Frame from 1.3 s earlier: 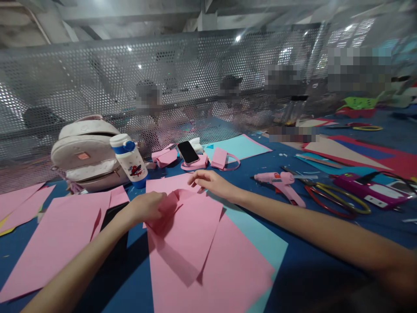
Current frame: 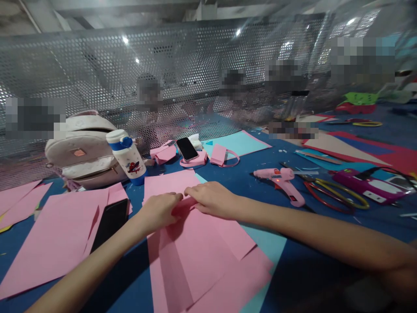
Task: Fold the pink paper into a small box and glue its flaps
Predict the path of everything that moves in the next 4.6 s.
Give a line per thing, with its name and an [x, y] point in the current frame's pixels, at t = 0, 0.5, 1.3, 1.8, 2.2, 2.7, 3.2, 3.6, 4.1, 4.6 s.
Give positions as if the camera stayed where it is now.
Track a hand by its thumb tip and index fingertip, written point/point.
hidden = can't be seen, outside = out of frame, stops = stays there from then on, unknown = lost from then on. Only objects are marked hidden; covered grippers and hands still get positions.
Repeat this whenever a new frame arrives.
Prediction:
folded pink paper: [202, 245] [202, 243] [203, 237] [204, 235] [205, 222] [210, 226] [211, 234] stops
pink hot glue gun: [280, 178] [280, 178] [280, 178] [280, 178] [271, 175] [202, 203] [189, 210] [189, 208] [192, 206] [193, 207]
left hand: [175, 215]/[179, 205] [173, 205]/[173, 209] [179, 204]/[169, 208] [170, 204]/[167, 208] [170, 206]/[164, 212] [169, 209]/[166, 210] [173, 214]/[168, 215] [172, 217]/[167, 220] [174, 216]/[167, 221] [169, 218]/[167, 221]
right hand: [198, 203]/[190, 199] [197, 196]/[197, 201] [210, 201]/[204, 200] unknown

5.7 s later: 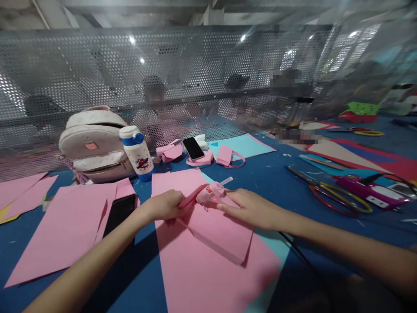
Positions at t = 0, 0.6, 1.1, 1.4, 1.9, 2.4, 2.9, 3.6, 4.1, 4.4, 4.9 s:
folded pink paper: [218, 226] [218, 224] [218, 223] [218, 223] [218, 221] [217, 219] [219, 218] [220, 218] [221, 216] [218, 221] [218, 235]
pink hot glue gun: [212, 195] [212, 191] [212, 191] [212, 191] [215, 187] [216, 192] [228, 180] [222, 183] [227, 175] [254, 160] [273, 171]
right hand: [215, 203]/[218, 207] [212, 195]/[224, 207] [215, 197]/[223, 206] [213, 197]/[222, 206] [217, 192]/[222, 198] [221, 198]/[228, 200] [230, 188]/[234, 195] [225, 190]/[226, 195] [229, 183]/[234, 191] [253, 166]/[257, 177] [270, 175]/[279, 187]

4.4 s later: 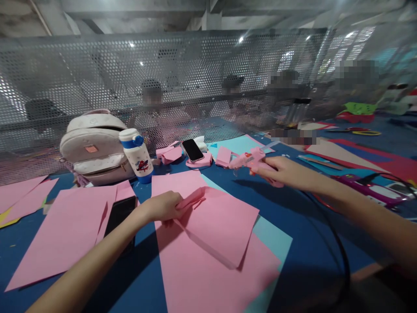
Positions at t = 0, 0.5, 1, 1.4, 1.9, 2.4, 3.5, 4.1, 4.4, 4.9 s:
folded pink paper: [218, 223] [218, 236] [214, 243] [210, 240] [206, 243] stops
pink hot glue gun: [251, 161] [271, 172] [274, 176] stops
left hand: [180, 215]/[176, 217] [178, 210]/[174, 218] [179, 210]/[179, 212] [173, 207]/[177, 206] [178, 203]/[181, 204] [179, 204]/[178, 205] [173, 205]/[178, 205] stops
right hand: [251, 167]/[255, 177] [268, 175]/[277, 188] unknown

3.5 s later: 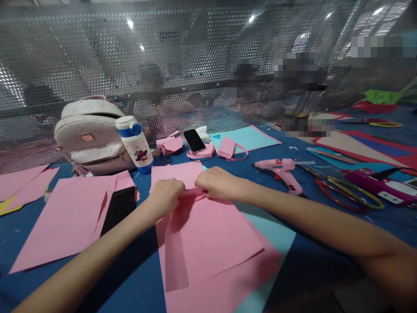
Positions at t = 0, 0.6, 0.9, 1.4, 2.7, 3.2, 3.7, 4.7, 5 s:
folded pink paper: [208, 235] [208, 235] [208, 235] [207, 235] [210, 228] [212, 227] [214, 224] [197, 216] [196, 216]
left hand: [173, 196]/[178, 197] [173, 196]/[178, 197] [172, 195]/[178, 197] [174, 195]/[178, 195] [175, 196]/[177, 198] [177, 196]/[177, 198] [174, 196]/[179, 198] [179, 197]/[183, 202] [179, 205]/[190, 197]
right hand: [208, 188]/[204, 191] [209, 188]/[204, 190] [208, 188]/[204, 191] [206, 188]/[204, 191] [200, 200]/[199, 206] [196, 204]/[193, 212] [201, 184]/[198, 179] [206, 185]/[204, 185] [206, 186]/[205, 188]

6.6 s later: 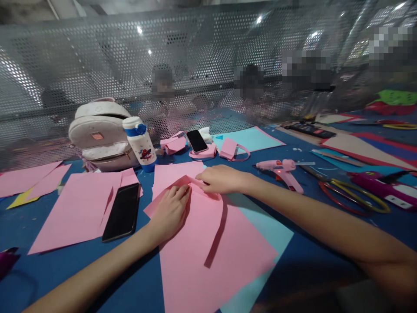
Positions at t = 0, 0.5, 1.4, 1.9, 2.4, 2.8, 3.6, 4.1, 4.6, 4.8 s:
left hand: [184, 203]/[193, 189] [185, 203]/[191, 190] [186, 204]/[197, 194] [186, 206]/[198, 195] [190, 205]/[201, 195] [196, 206]/[209, 197] [205, 210]/[216, 202] [201, 209]/[210, 204] [190, 204]/[202, 198] [190, 204]/[202, 198]

